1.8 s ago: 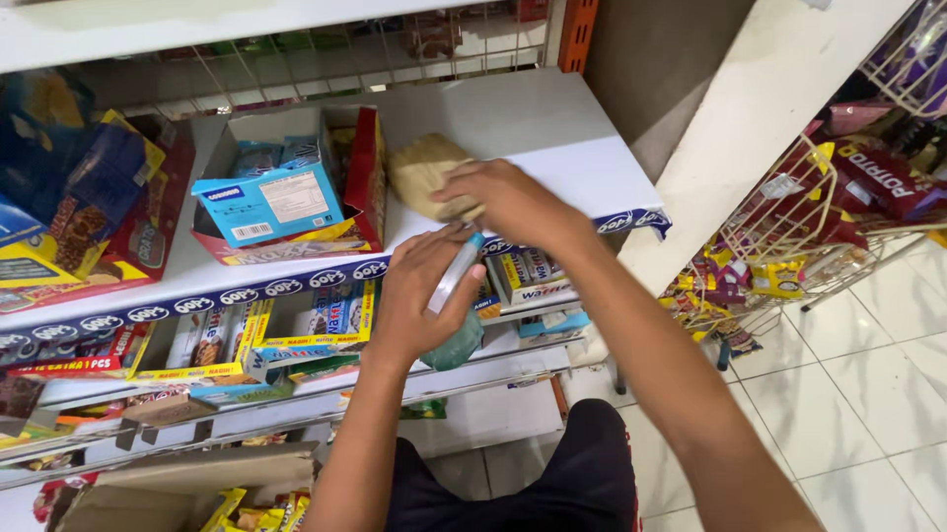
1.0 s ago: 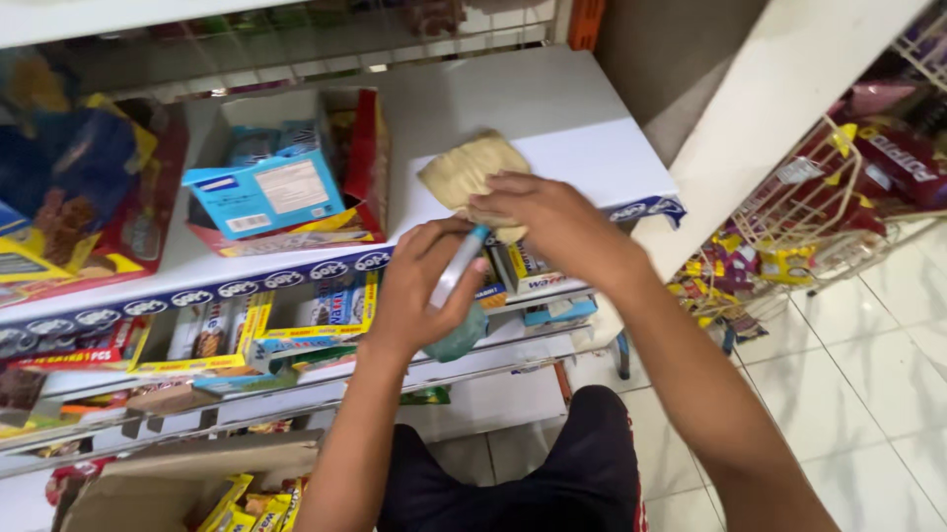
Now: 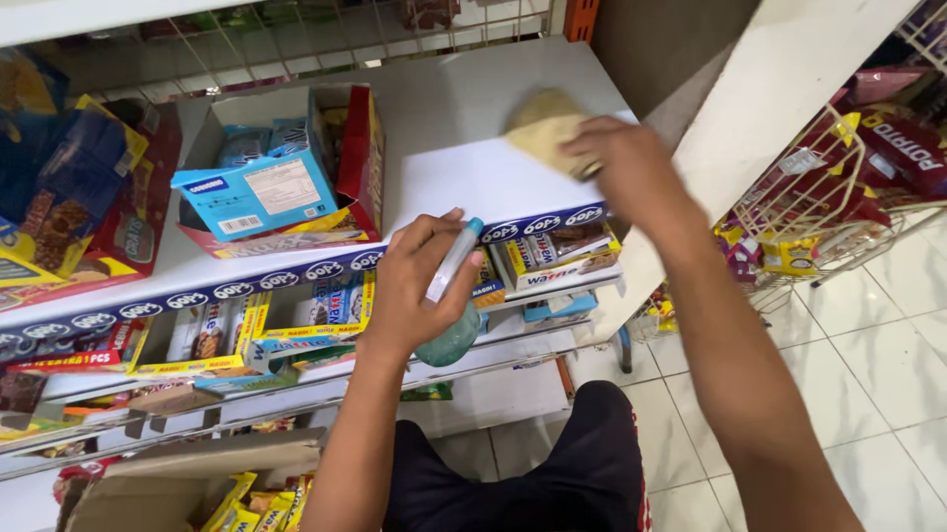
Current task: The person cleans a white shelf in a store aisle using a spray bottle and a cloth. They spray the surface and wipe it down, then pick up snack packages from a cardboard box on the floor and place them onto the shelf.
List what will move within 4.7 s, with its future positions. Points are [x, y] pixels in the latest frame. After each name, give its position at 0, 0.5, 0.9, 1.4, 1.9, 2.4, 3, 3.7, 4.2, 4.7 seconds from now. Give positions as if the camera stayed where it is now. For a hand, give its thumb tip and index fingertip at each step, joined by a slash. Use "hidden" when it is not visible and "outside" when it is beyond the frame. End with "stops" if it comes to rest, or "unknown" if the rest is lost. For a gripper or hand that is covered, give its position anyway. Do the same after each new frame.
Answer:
teal spray bottle: [450, 322] [450, 322] [452, 320] [453, 322] [443, 329] [438, 334] [435, 334] [313, 336] [298, 331] [343, 337]
tan cleaning cloth: [552, 133] [429, 138] [595, 95] [494, 168] [506, 132] [610, 124] [443, 181] [494, 242] [432, 277] [433, 264]
light blue snack box: [259, 168] [259, 168] [259, 168] [259, 168] [259, 168] [259, 168] [259, 168] [259, 168] [303, 168] [334, 166]
left hand: [477, 256]/[473, 237] [483, 250]/[476, 233] [482, 251]/[479, 234] [485, 254]/[483, 235] [464, 265]/[452, 243] [458, 269]/[447, 250] [452, 273]/[445, 254] [259, 301]/[269, 278] [258, 262]/[263, 255] [349, 262]/[336, 241]
right hand: [614, 173]/[568, 149] [476, 171]/[441, 153] [610, 126]/[587, 115] [569, 204]/[509, 182] [532, 174]/[509, 151] [656, 169]/[615, 135] [511, 232]/[453, 199] [517, 227]/[497, 200] [385, 227]/[390, 172] [385, 217]/[404, 156]

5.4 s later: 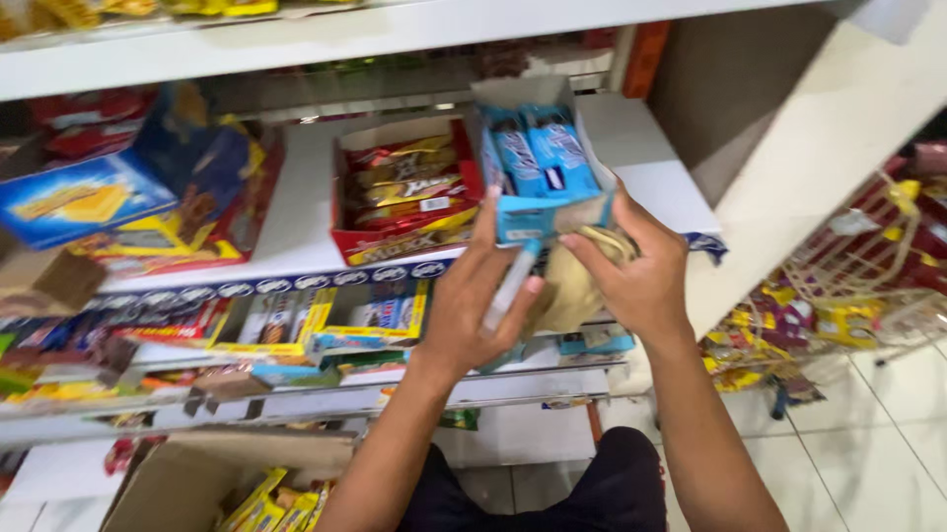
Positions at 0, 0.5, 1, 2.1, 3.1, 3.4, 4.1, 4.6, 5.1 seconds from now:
teal spray bottle: [500, 328] [595, 337] [532, 347] [496, 336] [172, 352] [196, 360] [339, 337] [249, 408] [83, 393]
tan cleaning cloth: [574, 281] [679, 293] [641, 296] [585, 285] [285, 323] [314, 318] [437, 315] [356, 346] [178, 355]
light blue snack box: [539, 160] [662, 179] [664, 174] [664, 174] [664, 174] [664, 174] [664, 174] hidden hidden
red Maxx snack box: [405, 192] [405, 192] [405, 192] [545, 181] [527, 190] stops
stack of blue, yellow and red snack boxes: [133, 185] [133, 185] [133, 185] [133, 185] [116, 200] [180, 198] [365, 168] [358, 181] [358, 181]
left hand: [536, 279]/[523, 241] [658, 283]/[653, 248] [531, 302]/[529, 276] [506, 271]/[505, 255] [85, 289]/[117, 268] [137, 295]/[173, 277] [320, 269]/[331, 249] [227, 346]/[239, 323] [14, 327]/[41, 310]
right hand: [565, 236]/[594, 177] [678, 241]/[726, 190] [631, 271]/[671, 245] [578, 243]/[616, 201] [217, 274]/[213, 237] [266, 256]/[275, 241] [417, 258]/[451, 207] [338, 311]/[360, 301] [92, 324]/[76, 259]

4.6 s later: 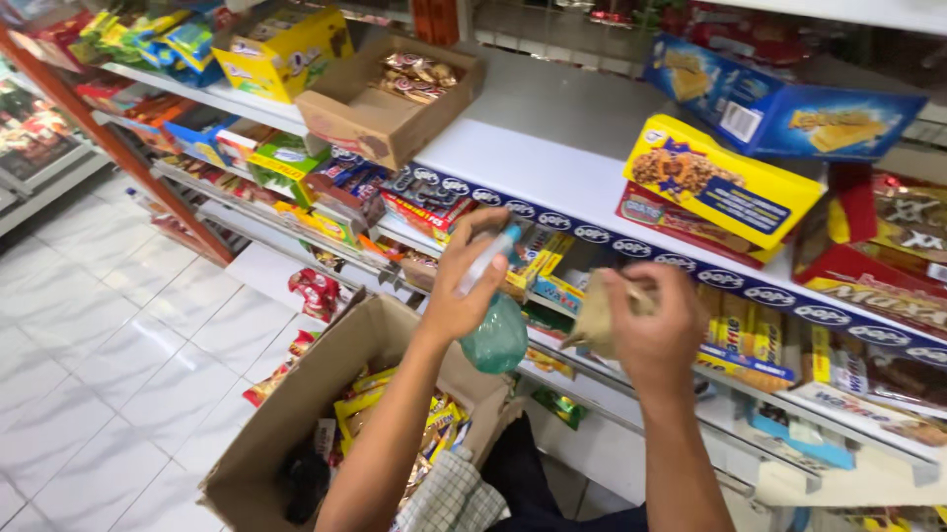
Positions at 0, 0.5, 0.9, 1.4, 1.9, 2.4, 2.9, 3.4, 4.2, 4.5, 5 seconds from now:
teal spray bottle: [493, 319] [367, 237] [362, 240] [349, 329] outside outside outside [366, 523] [457, 325] [452, 267] [429, 261]
tan cleaning cloth: [607, 315] [446, 242] [424, 215] [461, 313] [441, 440] [476, 465] [460, 450] [429, 373] [502, 211] [564, 125] [569, 111]
brown cardboard tray of Top bars: [392, 98] [392, 98] [375, 85] [371, 197] [313, 398] [355, 423] [323, 450] [393, 429] stops
left hand: [505, 258]/[512, 240] [355, 163]/[365, 156] [324, 175]/[343, 154] [280, 296]/[318, 258] outside/[304, 497] outside/[313, 526] outside/[307, 526] [352, 464]/[362, 446] [450, 245]/[460, 236] [458, 153]/[470, 191] [426, 149]/[426, 183]
right hand: [605, 273]/[633, 274] [403, 186]/[416, 127] [384, 158]/[400, 139] [433, 286]/[442, 270] [419, 438]/[418, 426] [461, 465]/[460, 451] [411, 452]/[407, 441] [414, 359]/[433, 343] [515, 240]/[534, 241] [573, 152]/[585, 123] [580, 137]/[587, 110]

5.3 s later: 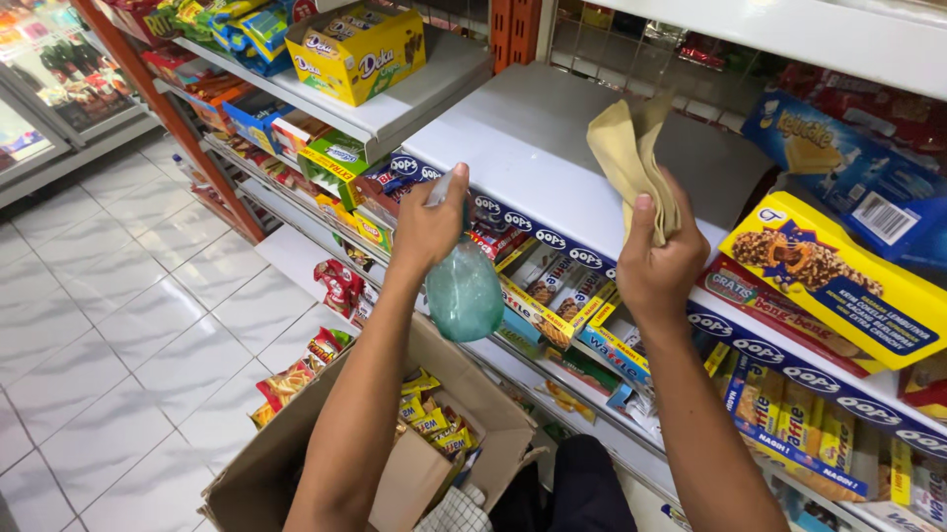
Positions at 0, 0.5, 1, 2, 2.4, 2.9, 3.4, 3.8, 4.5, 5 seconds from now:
teal spray bottle: [462, 281] [488, 311] [435, 279] [418, 275] stops
tan cleaning cloth: [633, 163] [642, 167] [582, 178] [474, 167] [434, 126] [492, 121] [423, 139] [437, 135] [457, 123] [523, 123]
left hand: [463, 167]/[468, 209] [519, 197]/[513, 227] [456, 215]/[445, 182] [431, 209]/[405, 162] [424, 205]/[399, 152] [427, 205]/[400, 153] [426, 207]/[401, 157] [429, 206]/[409, 162] [430, 206]/[403, 155] [430, 205]/[401, 153]
right hand: [645, 195]/[656, 168] [655, 194]/[665, 166] [562, 220]/[566, 196] [498, 212]/[466, 179] [444, 160]/[420, 141] [522, 132]/[519, 136] [453, 166]/[423, 146] [450, 160]/[435, 151] [441, 143]/[439, 137] [519, 139]/[516, 141]

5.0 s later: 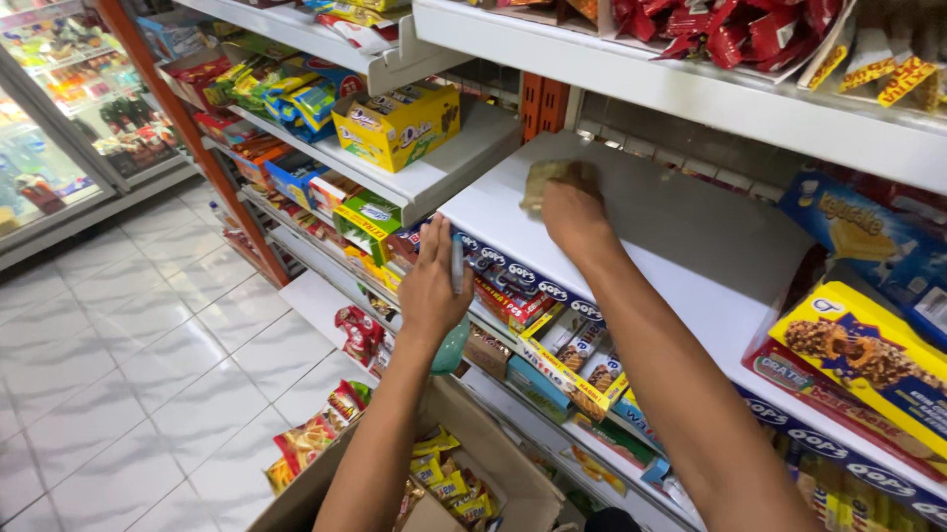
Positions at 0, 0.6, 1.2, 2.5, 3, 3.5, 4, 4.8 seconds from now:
teal spray bottle: [451, 334] [454, 342] [468, 351] [509, 371] [501, 362] [437, 326] [443, 329] [455, 337]
tan cleaning cloth: [556, 186] [578, 227] [574, 255] [621, 246] [634, 249] [475, 188] [519, 244] [522, 192]
left hand: [467, 266]/[442, 217] [475, 276]/[453, 225] [493, 291]/[483, 237] [535, 315]/[540, 263] [520, 300]/[516, 255] [439, 261]/[426, 227] [460, 274]/[447, 234] [474, 270]/[460, 224]
right hand: [552, 201]/[549, 202] [605, 256]/[603, 254] [606, 292]/[602, 278] [619, 281]/[620, 275] [614, 279]/[622, 270] [478, 213]/[469, 204] [538, 276]/[519, 245] [540, 210]/[537, 215]

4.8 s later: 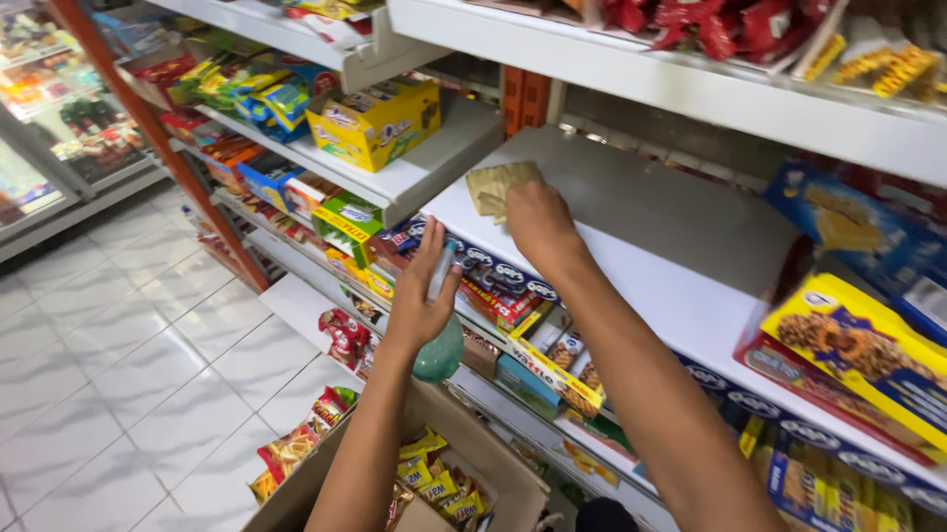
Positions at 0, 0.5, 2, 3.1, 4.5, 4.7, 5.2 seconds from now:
teal spray bottle: [438, 340] [517, 380] [466, 410] [549, 429] [570, 421] [584, 457] outside
tan cleaning cloth: [502, 189] [604, 279] [488, 256] [590, 306] [632, 300] [654, 356] [787, 491]
left hand: [455, 271]/[439, 224] [534, 318]/[528, 265] [485, 336]/[476, 288] [574, 369]/[578, 317] [614, 358]/[626, 306] [620, 395]/[634, 342] [680, 465]/[695, 398]
right hand: [520, 207]/[517, 212] [635, 323]/[611, 283] [495, 303]/[482, 274] [604, 365]/[580, 322] [652, 367]/[631, 314] [669, 407]/[665, 363] [814, 514]/[835, 482]

